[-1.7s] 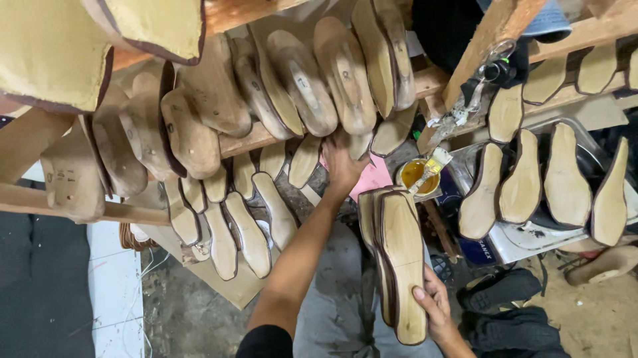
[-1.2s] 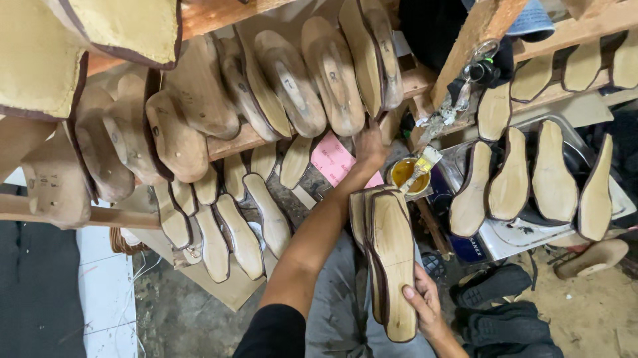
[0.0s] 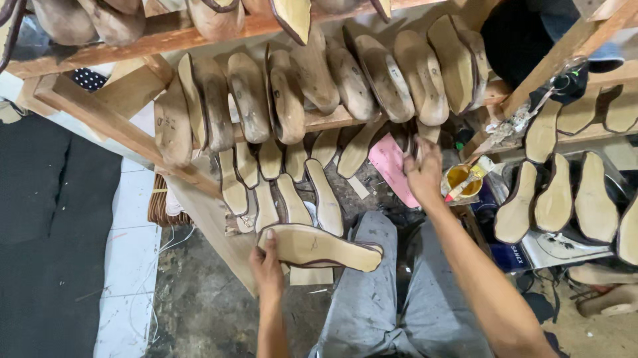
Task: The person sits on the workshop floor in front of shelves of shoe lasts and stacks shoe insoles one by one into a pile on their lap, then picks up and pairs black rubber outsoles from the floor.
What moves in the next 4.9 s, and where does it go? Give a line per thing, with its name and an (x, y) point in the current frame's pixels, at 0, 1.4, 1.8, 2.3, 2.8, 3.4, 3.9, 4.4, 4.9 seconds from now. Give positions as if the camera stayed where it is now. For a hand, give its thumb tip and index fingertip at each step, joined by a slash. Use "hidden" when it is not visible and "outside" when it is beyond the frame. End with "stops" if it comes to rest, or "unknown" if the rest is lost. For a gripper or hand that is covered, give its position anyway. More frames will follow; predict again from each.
stack of tan insoles: (319, 249) (598, 126) (624, 88) (531, 72) (505, 78) (523, 45) (512, 25) stops
tan insole with brown edge: (359, 147) (359, 147) (505, 73) (477, 81) hidden hidden hidden hidden hidden
tan insole with brown edge: (325, 197) (325, 197) (325, 197) (325, 197) (325, 197) (325, 197) (468, 78) (443, 82) (429, 100)
tan insole with brown edge: (293, 201) (293, 201) (293, 201) (293, 201) (293, 201) (293, 201) (293, 201) (293, 201) (418, 90)
left hand: (271, 234)/(277, 244) (466, 124)/(450, 110) (493, 86)/(486, 87) (460, 89)/(461, 92) (463, 82)/(454, 83) (539, 99)/(534, 84) (478, 91)/(466, 76) (445, 87)/(437, 79) (433, 101)/(422, 97)
right hand: (407, 153)/(417, 134) (564, 169)/(594, 141) (593, 138)/(621, 111) (529, 117)/(538, 85) (521, 101)/(523, 76) (507, 60)/(517, 52) (571, 86)/(571, 81) (545, 79)/(543, 75) (545, 85)/(542, 80)

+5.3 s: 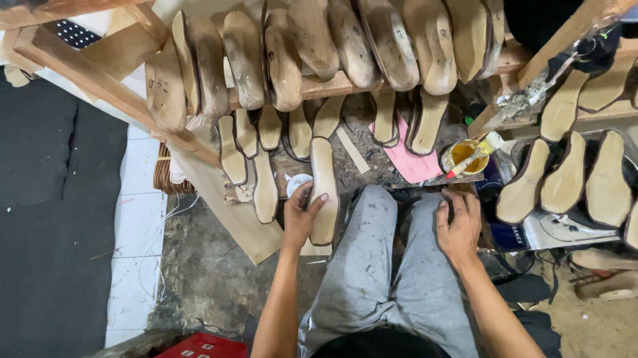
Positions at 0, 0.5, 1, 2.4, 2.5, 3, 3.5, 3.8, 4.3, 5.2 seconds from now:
tan insole with brown edge: (323, 191) (370, 229) (386, 189) (380, 173) (377, 174) (368, 191) (433, 190) (435, 195) (446, 192) (413, 193)
tan insole with brown edge: (264, 186) (264, 186) (270, 177) (352, 188) (350, 187) (353, 186) hidden hidden hidden hidden
tan insole with brown edge: (246, 133) (246, 133) (246, 133) (246, 133) (246, 133) (246, 133) (246, 133) (246, 133) (338, 138) (398, 165)
tan insole with brown edge: (269, 128) (269, 128) (269, 128) (269, 128) (269, 128) (269, 128) (290, 120) (294, 122) (361, 141) (393, 207)
left hand: (327, 198)/(318, 183) (341, 194)/(366, 189) (267, 203)/(260, 209) (316, 169)/(344, 158) (318, 172)/(342, 160) (329, 176)/(354, 162) (281, 135)/(285, 131) (289, 139)/(292, 136) (322, 173)/(326, 173) (368, 213)/(369, 194)
right hand: (444, 203)/(445, 188) (400, 239)/(393, 200) (395, 224)/(406, 189) (374, 211)/(391, 180) (373, 215)/(393, 179) (378, 228)/(385, 191) (426, 229)/(447, 201) (429, 234)/(449, 205) (437, 229)/(459, 201) (446, 221)/(431, 192)

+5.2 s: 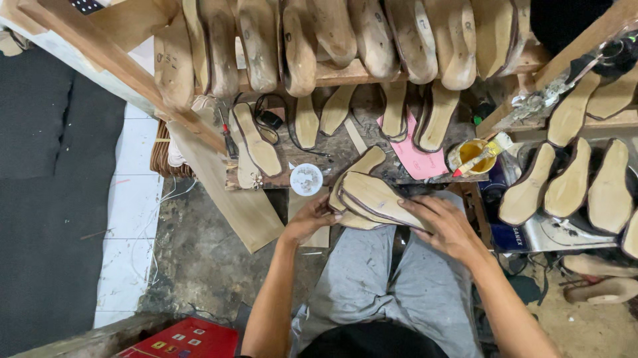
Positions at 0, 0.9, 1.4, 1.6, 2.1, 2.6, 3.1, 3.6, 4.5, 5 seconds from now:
tan insole with brown edge: (384, 201) (424, 215) (430, 202) (436, 202) (438, 206) (431, 203) (444, 212) (480, 222) (480, 222) (498, 214)
tan insole with brown edge: (357, 175) (358, 188) hidden hidden hidden hidden hidden hidden hidden hidden
tan insole with brown edge: (357, 217) (378, 224) (393, 195) (402, 190) (402, 199) (398, 200) (410, 210) (431, 212) (431, 212) (442, 207)
tan insole with brown edge: (306, 122) (306, 122) (306, 122) (311, 112) (313, 105) (354, 88) (373, 92) (496, 161) (469, 101) hidden
tan insole with brown edge: (336, 109) (336, 109) (336, 109) (336, 109) (336, 109) (349, 102) (360, 96) (522, 138) hidden hidden
left hand: (338, 218)/(342, 198) (338, 185)/(346, 178) (329, 143)/(327, 135) (315, 138)/(298, 127) (316, 127)/(309, 123) (346, 120)/(333, 96) (358, 105)/(350, 96) (368, 191)/(372, 168) (428, 86)/(423, 81) (415, 140)/(406, 121)
right hand: (416, 233)/(403, 201) (447, 256)/(451, 223) (435, 243)/(451, 208) (436, 246)/(456, 210) (451, 253)/(467, 212) (450, 249)/(458, 208) (464, 261)/(472, 213) (552, 202)/(619, 145) (561, 234)/(575, 217) (513, 269)/(528, 216)

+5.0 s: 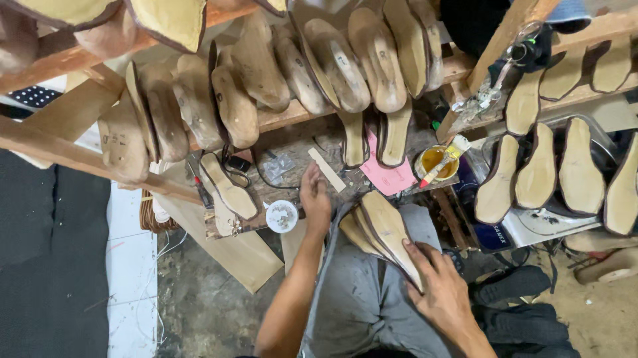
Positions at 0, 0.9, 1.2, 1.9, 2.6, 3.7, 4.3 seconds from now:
tan insole with brown edge: (391, 237) (298, 160) (296, 147) (288, 135) (288, 135) hidden hidden
tan insole with brown edge: (228, 187) (228, 187) (228, 187) (235, 169) (304, 173) (299, 135) (322, 128)
left hand: (323, 179)/(313, 163) (291, 160)/(288, 152) (287, 123)/(273, 128) (253, 183)/(218, 182) (272, 154)/(260, 144) (319, 146)/(283, 128) (382, 219)/(362, 185)
right hand: (407, 287)/(406, 237) (410, 230)/(431, 202) (408, 238)/(424, 209) (411, 224)/(424, 198) (421, 217)/(436, 191) (421, 232)/(435, 204) (417, 215)/(433, 183)

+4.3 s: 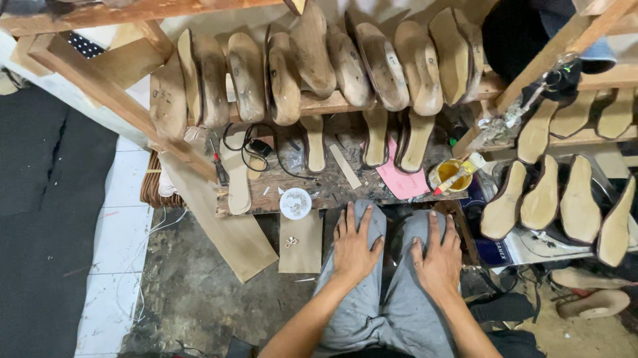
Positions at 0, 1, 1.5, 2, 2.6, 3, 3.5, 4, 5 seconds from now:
tan insole with brown edge: (616, 227) (616, 227) (616, 227) outside outside outside outside (625, 212) outside
tan insole with brown edge: (580, 201) (580, 201) (580, 201) (580, 201) (580, 201) (580, 201) outside outside hidden
tan insole with brown edge: (539, 195) (539, 195) (539, 195) (539, 195) (539, 195) (539, 195) (539, 195) outside hidden
tan insole with brown edge: (503, 203) (503, 203) (503, 203) (503, 203) (503, 203) (503, 203) (503, 203) (580, 230) hidden
left hand: (381, 239)/(367, 204) (404, 234)/(390, 201) (402, 241)/(389, 211) (415, 236)/(410, 217) (409, 240)/(403, 222) (412, 240)/(405, 222) (468, 247)/(477, 232) (537, 243)/(513, 222) (436, 274)/(447, 235)
right hand: (415, 240)/(434, 213) (428, 228)/(447, 201) (426, 240)/(442, 216) outside outside (636, 238)/outside (626, 240)/(623, 241) (592, 236)/(591, 238) (559, 272)/(583, 247)

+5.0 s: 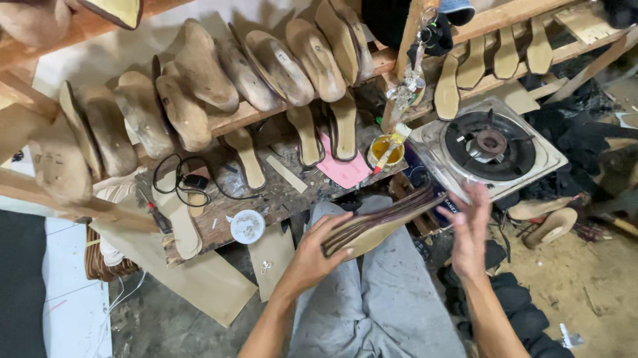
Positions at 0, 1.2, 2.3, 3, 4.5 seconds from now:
tan insole with brown edge: (381, 229) (292, 219) (232, 163) (223, 140) (234, 130)
left hand: (350, 256)/(349, 216) (291, 203)/(310, 188) (254, 167)/(230, 163) (261, 152)/(236, 146) (332, 233)/(306, 206)
right hand: (452, 215)/(467, 185) (334, 277)/(330, 221) (351, 219)/(362, 183) (361, 226)/(367, 198) (355, 209)/(354, 193)

